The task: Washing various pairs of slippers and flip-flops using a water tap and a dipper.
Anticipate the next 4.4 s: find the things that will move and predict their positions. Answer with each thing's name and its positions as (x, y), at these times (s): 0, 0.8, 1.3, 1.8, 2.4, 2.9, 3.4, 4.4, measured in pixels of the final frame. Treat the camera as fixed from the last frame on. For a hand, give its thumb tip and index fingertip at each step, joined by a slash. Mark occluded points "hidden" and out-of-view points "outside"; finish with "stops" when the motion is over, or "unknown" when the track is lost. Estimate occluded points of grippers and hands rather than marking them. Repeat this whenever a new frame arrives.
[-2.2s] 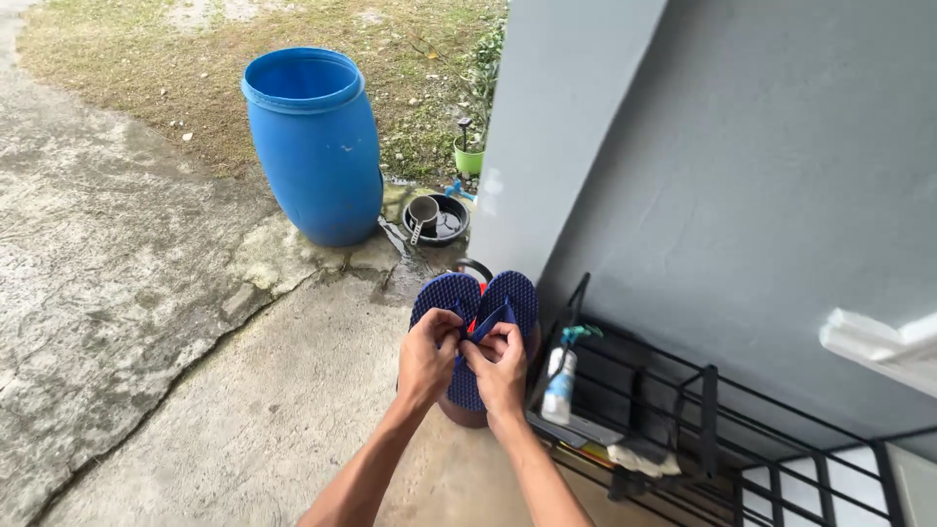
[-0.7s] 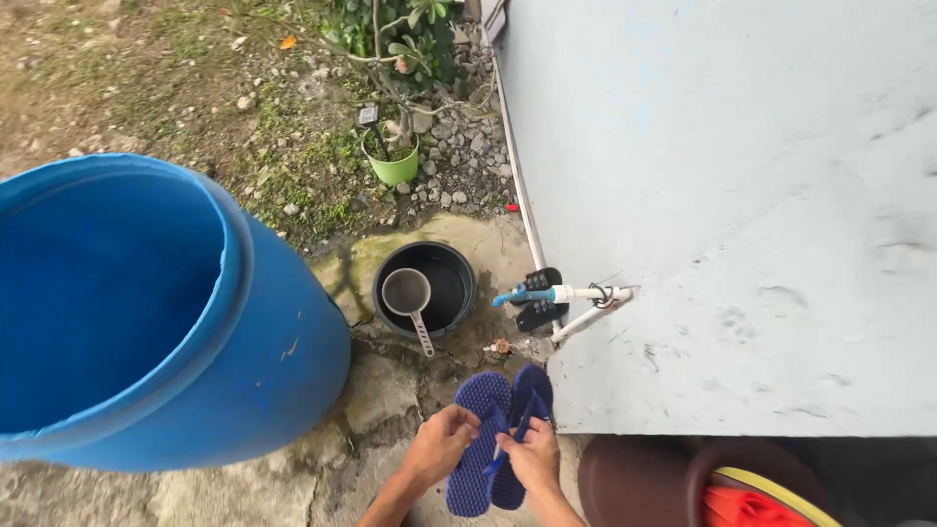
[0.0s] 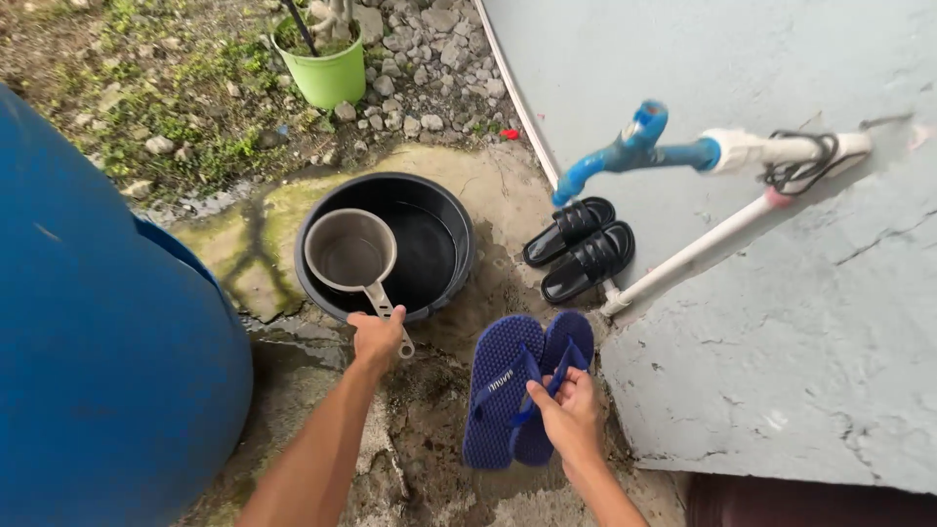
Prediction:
pair of navy blue textured flip-flops: (526, 388) (525, 370) (524, 367) (532, 378) (528, 372) (512, 373) (517, 381) (547, 363)
beige plastic water dipper: (351, 253) (415, 221) (472, 280) (503, 321) (512, 304) (503, 282) (548, 288) (375, 246)
left hand: (398, 305)/(361, 313) (404, 256)/(398, 252) (445, 318)/(440, 312) (479, 359)/(471, 340) (488, 343)/(477, 330) (488, 330)/(471, 316) (503, 349)/(508, 333) (371, 293)/(365, 288)
right hand: (532, 380)/(553, 369) (528, 357)/(545, 349) (528, 351)/(529, 350) (532, 355)/(535, 357) (533, 349)/(534, 354) (516, 351)/(515, 353) (535, 342)/(519, 342) (568, 351)/(564, 365)

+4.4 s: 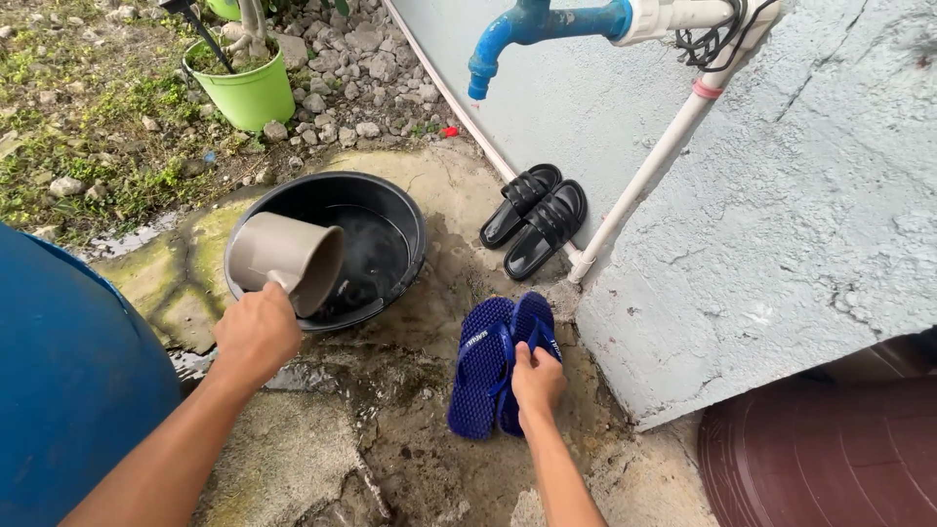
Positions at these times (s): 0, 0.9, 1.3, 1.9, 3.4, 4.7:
pair of navy blue textured flip-flops: (501, 362) (498, 359) (490, 361) (484, 367) (533, 369) (480, 348)
beige plastic water dipper: (286, 263) (389, 255) (446, 267) (492, 246) (300, 265) (440, 242)
left hand: (277, 310)/(273, 307) (353, 294)/(357, 283) (426, 306)/(418, 303) (456, 308)/(457, 298) (295, 319)/(294, 300) (395, 297)/(408, 273)
right hand: (520, 344)/(520, 361) (492, 347)/(511, 348) (475, 355)/(521, 318) (484, 352)/(498, 341) (546, 335)/(532, 325) (476, 343)/(469, 325)

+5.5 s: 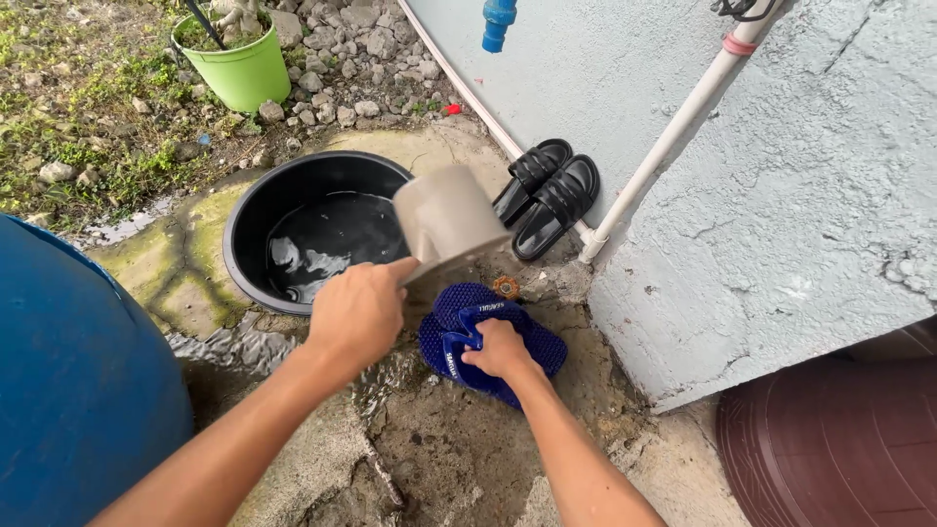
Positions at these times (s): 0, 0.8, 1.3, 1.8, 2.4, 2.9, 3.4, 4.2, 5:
pair of navy blue textured flip-flops: (489, 341) (498, 298) (478, 298) (479, 301) (485, 303) (503, 291) (484, 286) (485, 301) (479, 275)
beige plastic water dipper: (449, 221) (317, 228) (386, 178) (441, 182) (455, 199) (269, 239) (331, 193) (440, 237) (288, 201)
left hand: (401, 292)/(415, 269) (298, 271)/(302, 251) (338, 231)/(350, 204) (407, 250)/(410, 219) (374, 308)/(408, 255) (268, 292)/(271, 282) (294, 248)/(302, 233) (393, 332)/(403, 287) (282, 251)/(279, 235)
right hand: (460, 355)/(475, 332) (523, 289)/(510, 286) (496, 287)/(487, 304) (491, 292)/(485, 305) (500, 288)/(491, 300) (524, 285)/(514, 286) (499, 280)/(492, 281) (491, 278)/(486, 283) (486, 275)/(488, 282)

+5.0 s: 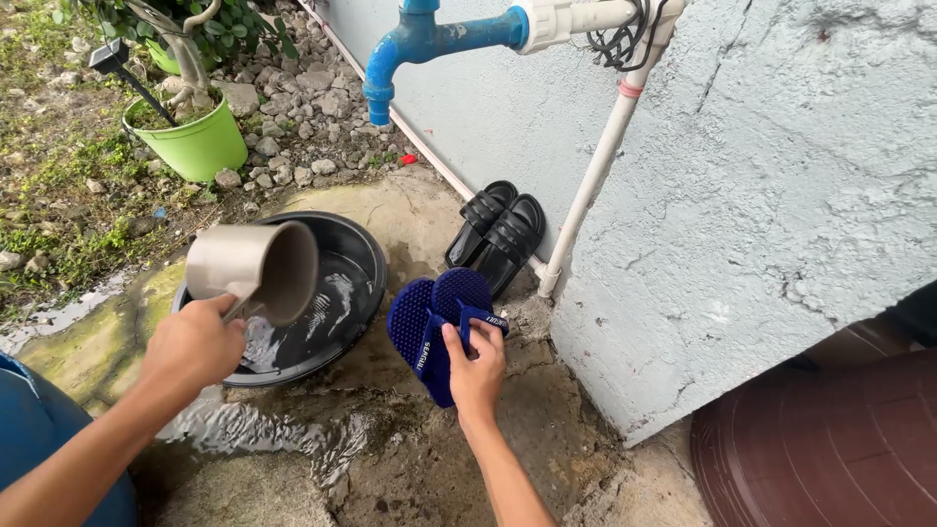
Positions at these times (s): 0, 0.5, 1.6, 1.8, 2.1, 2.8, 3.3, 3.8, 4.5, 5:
pair of navy blue textured flip-flops: (442, 328) (443, 340) (449, 335) (463, 333) (463, 335) (487, 318) (560, 329) (574, 358) stops
beige plastic water dipper: (253, 272) (281, 275) (332, 246) (276, 285) (298, 319) (313, 289) stops
left hand: (241, 325)/(240, 309) (259, 325)/(264, 314) (298, 322)/(302, 300) (264, 329)/(266, 324) (301, 330)/(265, 312) (441, 327)/(435, 299) (512, 310)/(528, 293) (525, 328)/(540, 317) (530, 335)/(540, 324) (532, 351)/(532, 311)
right hand: (448, 328)/(452, 333) (444, 341)/(450, 338) (460, 327)/(467, 329) (480, 326)/(475, 325) (492, 334)/(484, 329) (505, 341)/(501, 332) (550, 335)/(554, 329) (560, 377)/(577, 376) (548, 389)/(560, 386) (520, 420)/(546, 421)

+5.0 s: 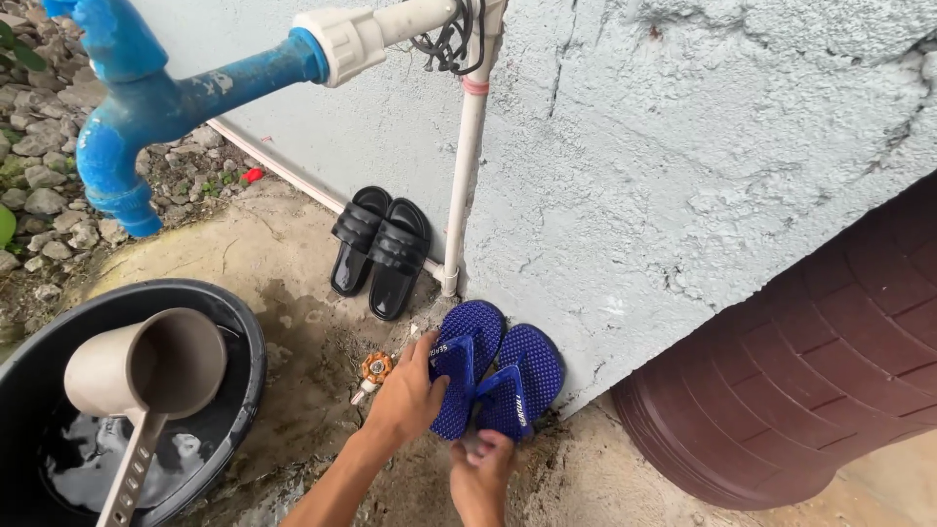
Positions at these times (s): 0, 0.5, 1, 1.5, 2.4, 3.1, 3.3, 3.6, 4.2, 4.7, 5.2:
pair of navy blue textured flip-flops: (493, 372) (503, 424) (503, 424) (503, 424) hidden hidden hidden hidden hidden hidden hidden
left hand: (442, 379)/(430, 331) (374, 387)/(382, 390) unknown
right hand: (456, 446)/(485, 434) (428, 440)/(420, 429) unknown

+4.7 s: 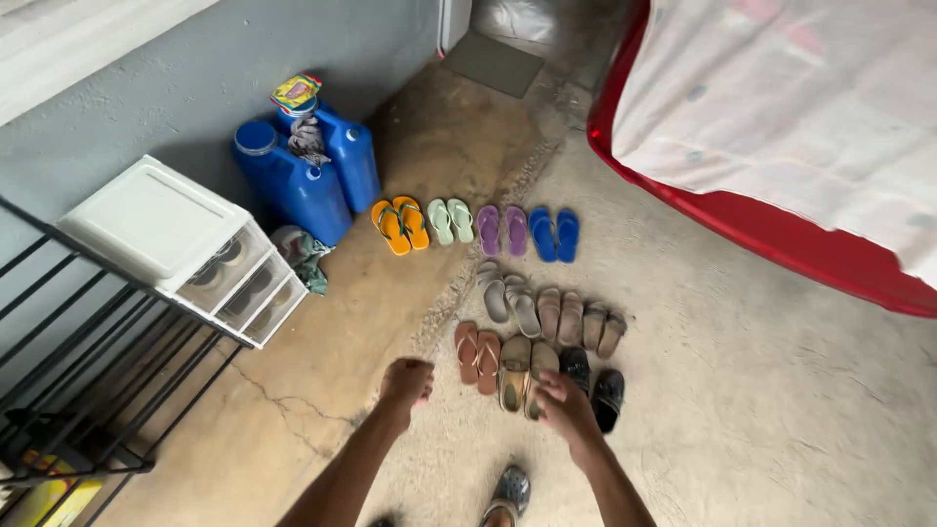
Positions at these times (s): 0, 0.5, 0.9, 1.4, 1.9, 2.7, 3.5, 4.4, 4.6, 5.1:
pair of brown flip-flops: (477, 356) (477, 356) (477, 356) (479, 351) (469, 357) (302, 363) outside hidden hidden hidden
left hand: (431, 367)/(429, 371) (459, 368)/(460, 371) (460, 342)/(465, 341) (478, 332)/(482, 332) (464, 346)/(471, 345) (259, 425)/(270, 399) unknown
right hand: (538, 390)/(543, 370) (520, 370)/(519, 361) (489, 353)/(490, 349) (484, 348)/(481, 335) (480, 364)/(481, 353) (287, 423)/(294, 385) outside unknown

